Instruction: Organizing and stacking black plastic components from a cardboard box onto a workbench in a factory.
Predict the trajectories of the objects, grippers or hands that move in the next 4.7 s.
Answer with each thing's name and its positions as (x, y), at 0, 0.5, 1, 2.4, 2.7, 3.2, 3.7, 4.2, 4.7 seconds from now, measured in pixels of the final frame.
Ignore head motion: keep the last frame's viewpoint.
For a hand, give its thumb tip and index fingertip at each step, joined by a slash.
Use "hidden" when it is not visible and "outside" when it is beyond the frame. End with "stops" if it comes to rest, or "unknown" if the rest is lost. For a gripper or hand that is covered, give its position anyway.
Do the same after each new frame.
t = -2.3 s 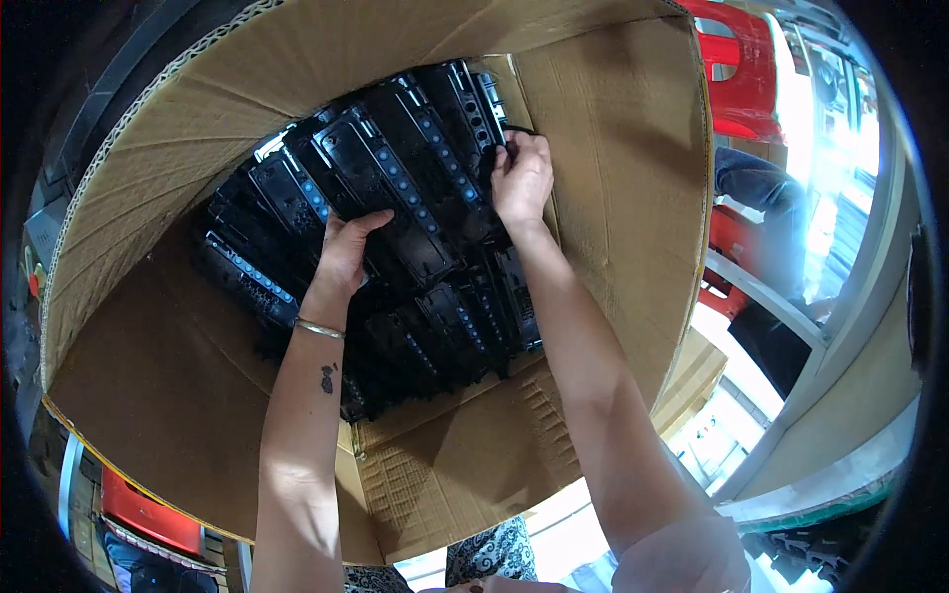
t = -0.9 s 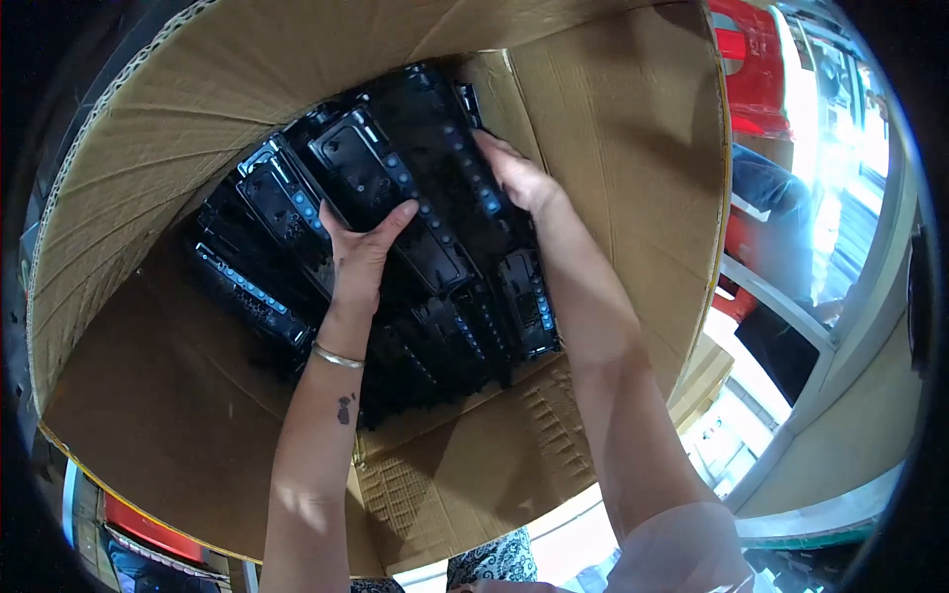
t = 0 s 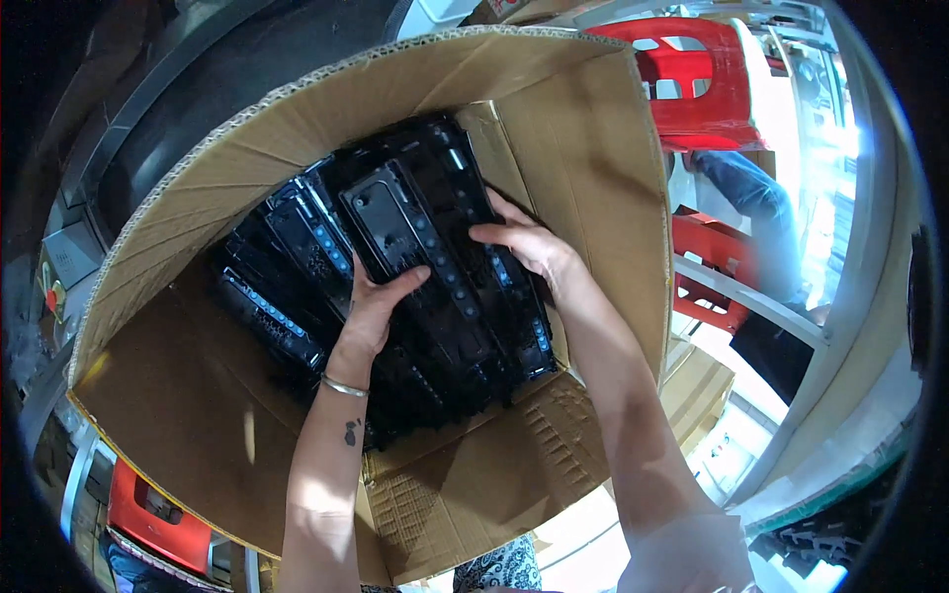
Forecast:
bunch of black plastic panels: (437, 249) (481, 417) hidden hidden hidden hidden (900, 396) hidden hidden
left hand: (427, 273)/(389, 231) (473, 497)/(381, 360) unknown
right hand: (471, 233)/(468, 189) (542, 428)/(545, 312) unknown

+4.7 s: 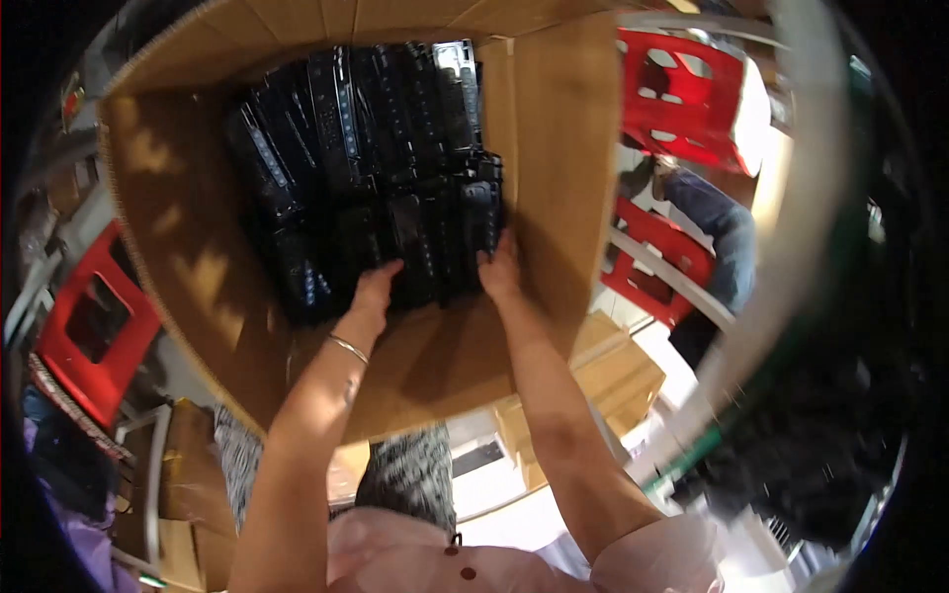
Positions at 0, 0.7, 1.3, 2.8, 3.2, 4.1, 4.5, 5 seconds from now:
left hand: (396, 264)/(385, 267) (437, 256)/(389, 247) (430, 252)/(416, 246) (435, 251)/(406, 225) (433, 255)/(405, 227) (427, 248)/(398, 227) (419, 243)/(400, 222) (423, 249)/(404, 226)
right hand: (474, 255)/(502, 233) (474, 224)/(494, 206) (467, 236)/(490, 214) (461, 243)/(487, 201) (458, 251)/(472, 210) (453, 255)/(476, 210) (453, 242)/(475, 203) (449, 257)/(464, 217)

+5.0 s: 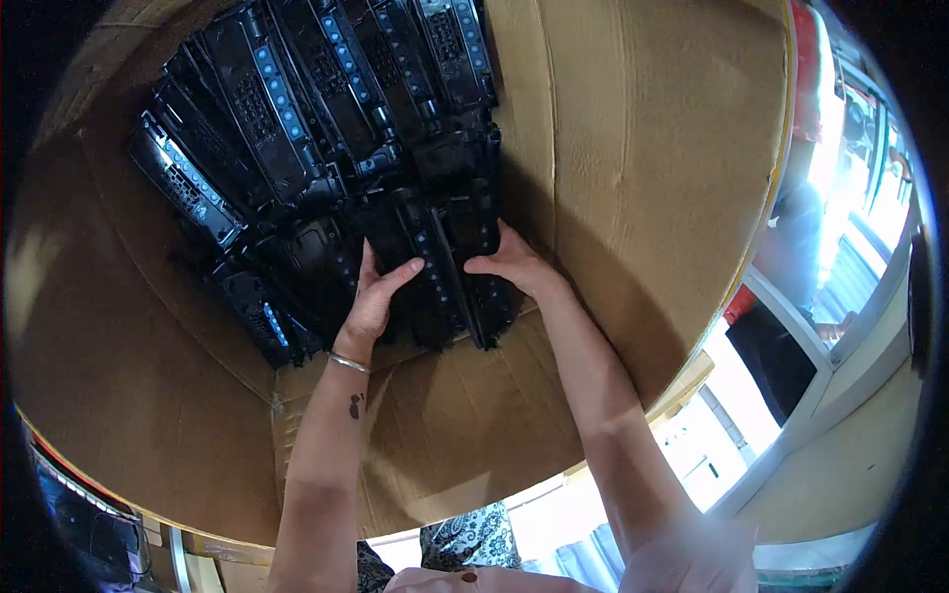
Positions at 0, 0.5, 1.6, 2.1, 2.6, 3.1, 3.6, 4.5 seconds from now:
bunch of black plastic panels: (440, 262) (428, 264) hidden (795, 498) (790, 521) (796, 526) (801, 527) (747, 461)

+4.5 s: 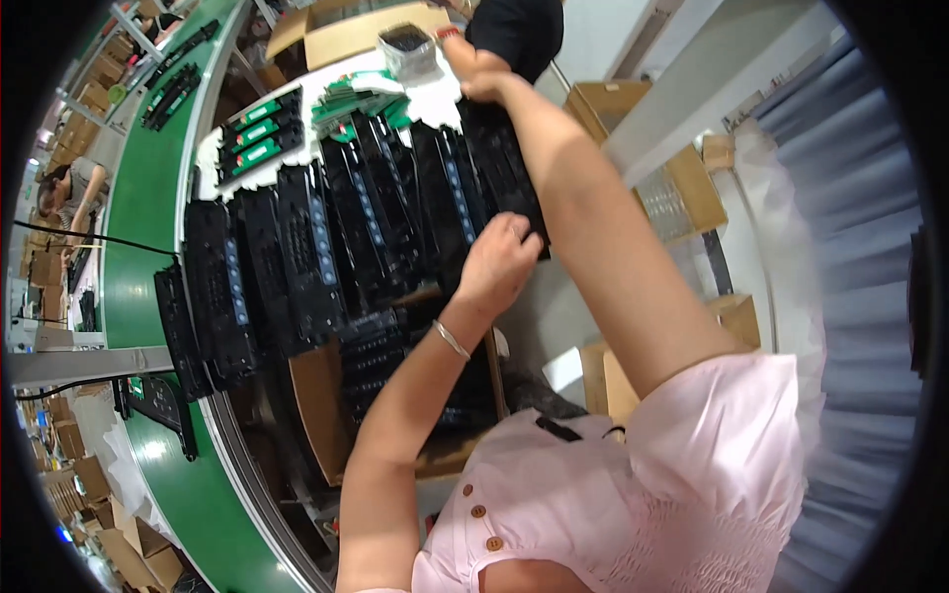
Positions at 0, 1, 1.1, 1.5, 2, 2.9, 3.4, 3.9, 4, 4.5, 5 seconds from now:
bunch of black plastic panels: (463, 196) (423, 218) (431, 217) (428, 218) (420, 216) (419, 216) (430, 219) (426, 208) (438, 205) stops
left hand: (545, 259)/(552, 248) (485, 278)/(514, 236) (499, 272)/(525, 240) (497, 301)/(514, 244) (443, 289)/(442, 233) (369, 128)/(348, 153) (394, 165)/(379, 150) (473, 263)/(472, 257) (485, 267)/(477, 263) (507, 285)/(506, 274) (498, 272)/(499, 261)
right hand: (484, 84)/(488, 91) (406, 149)/(420, 140) (412, 137)/(430, 130) (418, 140)/(445, 128) (428, 132)/(440, 136) (433, 146)/(450, 143) (435, 136)/(461, 130) (434, 147)/(457, 136) (436, 152)/(458, 143) (445, 161)/(464, 151) (442, 150)/(464, 139)

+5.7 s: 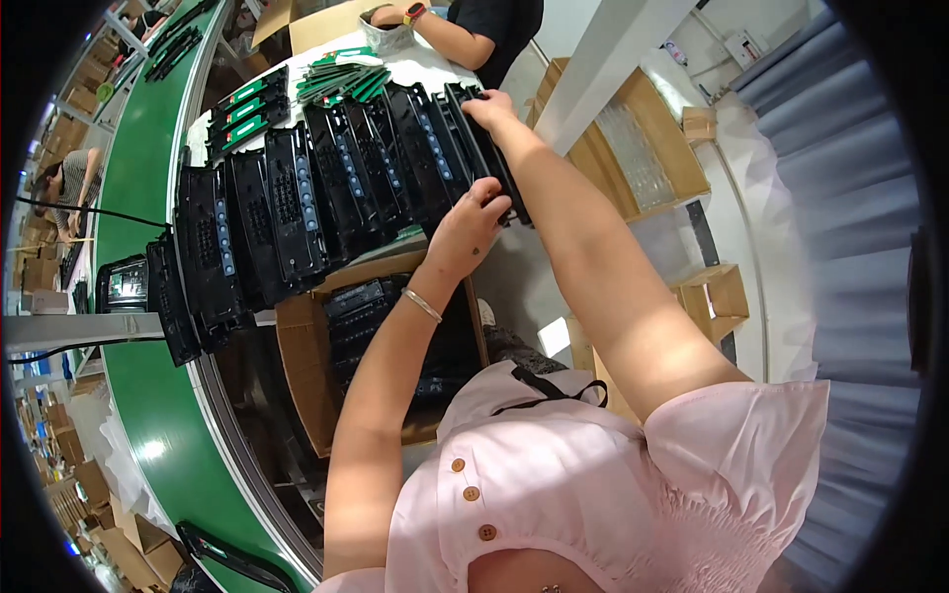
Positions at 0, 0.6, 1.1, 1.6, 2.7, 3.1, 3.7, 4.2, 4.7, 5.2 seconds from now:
left hand: (499, 228)/(508, 207) (501, 222)/(500, 202) (469, 237)/(456, 200) (452, 236)/(449, 214) (408, 297)/(389, 282) (443, 386)/(453, 403) (450, 384)/(454, 408) (444, 375)/(446, 397) (444, 370)/(441, 387) (442, 380)/(439, 402)
right hand: (460, 108)/(478, 100) (459, 91)/(481, 90) (495, 88)/(504, 101) (488, 87)/(496, 101) (401, 382)/(388, 382) (451, 335)/(446, 319) (451, 319)/(440, 297) (449, 331)/(444, 327) (453, 338)/(449, 326) (444, 350)/(427, 325)

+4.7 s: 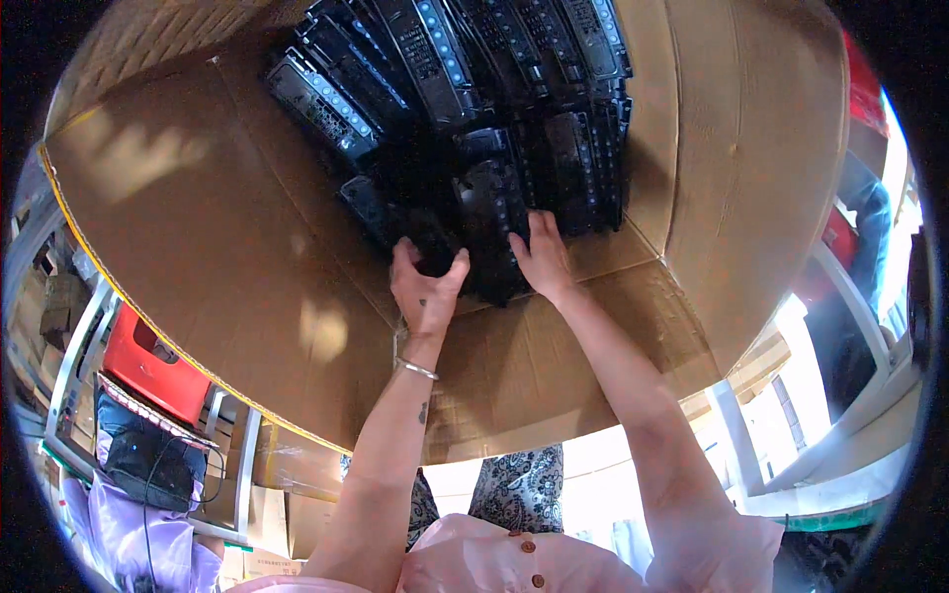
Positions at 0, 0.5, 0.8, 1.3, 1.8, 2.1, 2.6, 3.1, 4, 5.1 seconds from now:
left hand: (448, 247)/(402, 233) (416, 224)/(362, 220) (441, 234)/(372, 229) (428, 237)/(393, 220) (426, 239)/(395, 225) (420, 238)/(387, 223) (433, 243)/(403, 220) (427, 250)/(415, 226) unknown
right hand: (511, 234)/(529, 215) (488, 225)/(529, 170) (478, 229)/(519, 168) (476, 243)/(514, 192) (487, 234)/(491, 191) (483, 230)/(496, 188) (474, 234)/(493, 181) (482, 240)/(486, 204) unknown

